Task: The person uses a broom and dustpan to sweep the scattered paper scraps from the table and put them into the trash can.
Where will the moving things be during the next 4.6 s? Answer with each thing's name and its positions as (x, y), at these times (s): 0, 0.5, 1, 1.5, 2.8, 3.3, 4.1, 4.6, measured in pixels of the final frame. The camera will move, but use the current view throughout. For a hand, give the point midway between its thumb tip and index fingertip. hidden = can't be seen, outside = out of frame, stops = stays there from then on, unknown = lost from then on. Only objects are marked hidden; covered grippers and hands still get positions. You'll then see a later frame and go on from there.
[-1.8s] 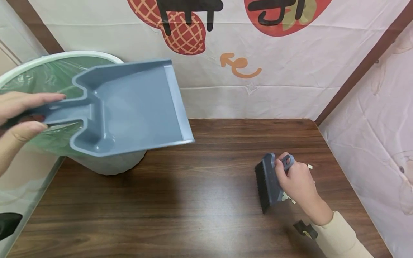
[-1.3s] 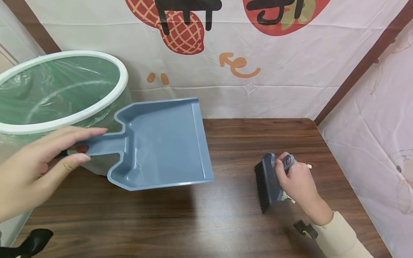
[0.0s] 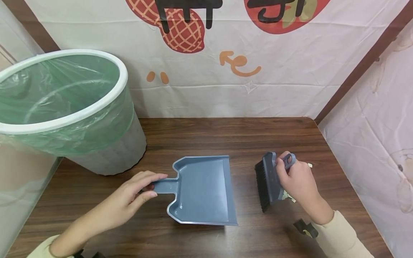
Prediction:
blue plastic dustpan: (200, 190) (210, 202) (214, 206) stops
blue hand broom with black bristles: (272, 178) (271, 179) (272, 179) (271, 179) (298, 179) (290, 180) (272, 175) (270, 157)
small pile of pale green paper scraps: (286, 196) (286, 196) (286, 196) (286, 196) (287, 192) (284, 193) (258, 190) (260, 188)
left hand: (155, 184) (170, 196) (176, 200) stops
right hand: (270, 162) (269, 162) (270, 161) (269, 162) (294, 169) (283, 169) (268, 162) (264, 158)

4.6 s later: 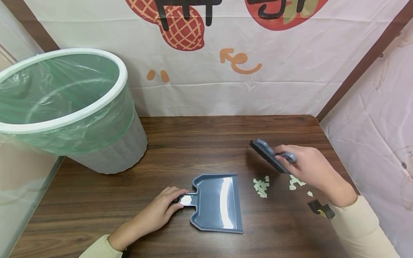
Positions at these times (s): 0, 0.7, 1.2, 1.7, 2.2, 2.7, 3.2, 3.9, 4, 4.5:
blue hand broom with black bristles: (271, 156) (264, 172) (266, 184) (282, 177) (276, 187) (260, 193) (242, 194) (231, 197) (230, 196) (243, 186)
small pile of pale green paper scraps: (261, 186) (261, 186) (262, 194) (262, 197) (262, 197) hidden hidden (217, 217) stops
right hand: (265, 156) (265, 176) (268, 185) (275, 169) (265, 182) (247, 186) (230, 185) (226, 184) (227, 184) (242, 173)

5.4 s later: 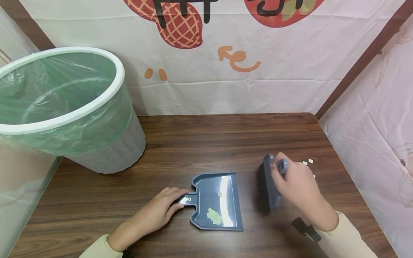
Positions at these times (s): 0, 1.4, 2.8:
blue plastic dustpan: (214, 201) (214, 199) (197, 166)
blue hand broom with black bristles: (272, 183) (281, 184) (281, 182)
small pile of pale green paper scraps: (214, 216) (215, 213) (198, 184)
left hand: (179, 197) (177, 196) (152, 165)
right hand: (267, 167) (278, 168) (277, 166)

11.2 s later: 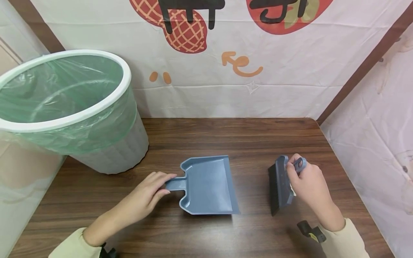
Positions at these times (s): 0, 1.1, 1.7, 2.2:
blue plastic dustpan: (206, 186) (213, 195) stops
blue hand broom with black bristles: (282, 183) (281, 183) (285, 182) (302, 176)
left hand: (165, 182) (177, 192) stops
right hand: (280, 166) (279, 165) (284, 165) (304, 160)

